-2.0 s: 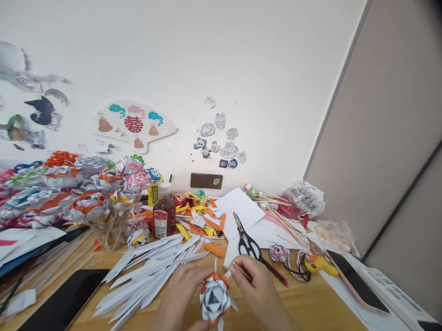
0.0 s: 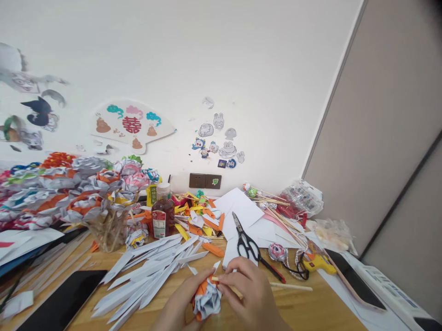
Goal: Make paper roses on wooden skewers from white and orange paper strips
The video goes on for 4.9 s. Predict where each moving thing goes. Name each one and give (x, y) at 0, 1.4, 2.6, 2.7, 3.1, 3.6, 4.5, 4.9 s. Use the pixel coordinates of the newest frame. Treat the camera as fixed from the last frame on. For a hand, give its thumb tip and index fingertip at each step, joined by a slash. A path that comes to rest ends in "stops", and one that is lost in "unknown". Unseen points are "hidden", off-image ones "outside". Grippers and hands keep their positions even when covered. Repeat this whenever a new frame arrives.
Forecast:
white and orange paper rose: (207, 299) (210, 304) (210, 304) (210, 304) (211, 305) (211, 308) (203, 287) (211, 296)
wooden skewer: (262, 283) (266, 294) hidden hidden hidden hidden (252, 287) (260, 278)
left hand: (203, 308)/(213, 273) (200, 313)/(216, 278) (202, 314)/(215, 277) (202, 313)/(215, 276) (201, 314)/(215, 276) (206, 327)/(220, 276) (206, 294)/(202, 269) (200, 302)/(214, 274)
right hand: (224, 282)/(218, 284) (221, 284)/(218, 289) (226, 284)/(221, 288) (225, 286)/(220, 288) (227, 283)/(218, 282) (228, 271)/(222, 266) (231, 267)/(226, 268) (226, 275)/(215, 271)

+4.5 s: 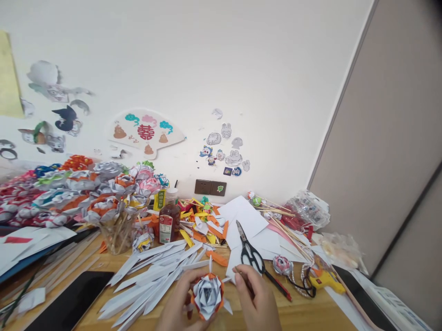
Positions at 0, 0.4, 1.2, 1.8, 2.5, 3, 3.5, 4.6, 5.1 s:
white and orange paper rose: (208, 295) (215, 306) (216, 310) stops
wooden skewer: (257, 299) (266, 290) (271, 291) (273, 298) (270, 293) (273, 299) (267, 296) (268, 295) (271, 292)
left hand: (210, 303)/(207, 277) (204, 312)/(219, 283) (205, 312)/(221, 288) (206, 315)/(221, 290) (204, 309)/(219, 289) (215, 314)/(220, 291) (210, 309)/(219, 290) (208, 308)/(219, 289) (207, 312)/(222, 290)
right hand: (236, 276)/(231, 278) (232, 284)/(221, 280) (229, 289)/(222, 292) (230, 297)/(224, 298) (230, 290)/(223, 295) (232, 293)/(223, 296) (231, 289)/(231, 287) (231, 294)/(223, 295) (232, 280)/(225, 272)

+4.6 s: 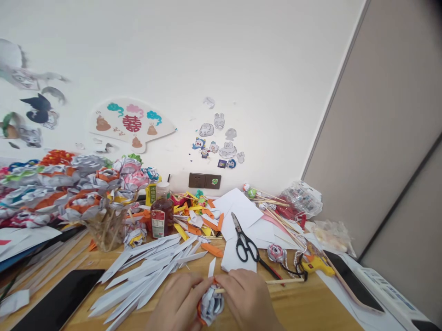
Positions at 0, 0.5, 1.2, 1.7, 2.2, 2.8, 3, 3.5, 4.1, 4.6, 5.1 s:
white and orange paper rose: (211, 304) (212, 302) (199, 282) (203, 291) (207, 302) (207, 304) (207, 304) (208, 304) (209, 305) (209, 306) (207, 301)
wooden skewer: (260, 284) (264, 280) (251, 280) (270, 286) (261, 279) (262, 279) (261, 282) (266, 289) (266, 288) (268, 297) (259, 290)
left hand: (202, 299)/(213, 280) (201, 303)/(216, 281) (207, 299)/(201, 257) unknown
right hand: (224, 285)/(217, 286) (226, 271)/(219, 263) (227, 270)/(224, 280) (235, 270)/(224, 264) (223, 285)/(218, 281) (223, 284)/(216, 285) (224, 285)/(217, 286) (223, 284)/(214, 287) (221, 286)/(214, 286) (223, 286)/(212, 286) (221, 282)/(219, 275)

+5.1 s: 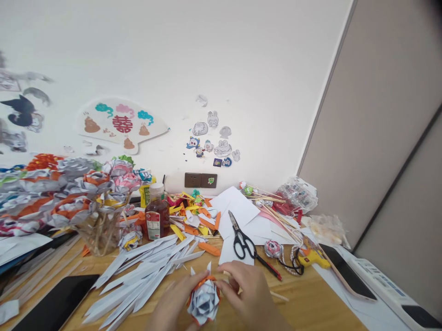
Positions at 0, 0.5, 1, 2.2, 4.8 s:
white and orange paper rose: (204, 301) (206, 304) (204, 299) (196, 281) (188, 250)
wooden skewer: (256, 287) (255, 285) (252, 286) (247, 297) (255, 292)
right hand: (217, 281)/(216, 274) (220, 284)/(216, 285) (220, 283)/(210, 269) (211, 282)/(206, 270) unknown

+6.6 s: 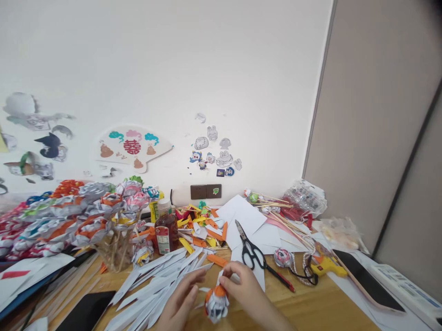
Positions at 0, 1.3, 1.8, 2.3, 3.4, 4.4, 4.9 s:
white and orange paper rose: (217, 303) outside (208, 295) (207, 304) (199, 292) (210, 298) (213, 320)
left hand: (198, 286)/(206, 274) (215, 314)/(202, 320) (214, 312)/(203, 262) (207, 316)/(213, 281) (201, 301)/(204, 271) (195, 279)/(202, 286) (212, 298)/(213, 295)
right hand: (221, 280)/(222, 282) (214, 316)/(214, 313) (213, 275)/(220, 277) (216, 284)/(213, 291) (214, 288)/(207, 269) (214, 281)/(217, 280) (212, 300)/(214, 293)

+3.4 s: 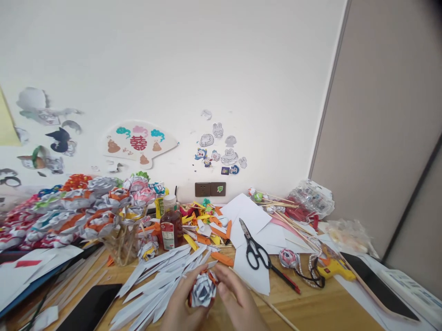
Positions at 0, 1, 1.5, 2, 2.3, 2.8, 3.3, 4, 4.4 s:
white and orange paper rose: (203, 289) (214, 296) (217, 318) (218, 323) outside (216, 330) (216, 330) (213, 302) (215, 305)
left hand: (205, 298)/(209, 268) (200, 276)/(206, 283) (216, 296)/(217, 292) (217, 299)/(210, 304) (221, 316)/(211, 314) (212, 312)/(212, 321) (208, 313)/(213, 327) (209, 312)/(220, 276) (205, 319)/(222, 282)
right hand: (219, 286)/(211, 266) (218, 279)/(221, 278) (216, 298)/(218, 291) (214, 304)/(220, 299) (214, 318)/(219, 313) (220, 316)/(214, 316) (221, 315)/(218, 320) (216, 280)/(220, 284) (224, 285)/(217, 288)

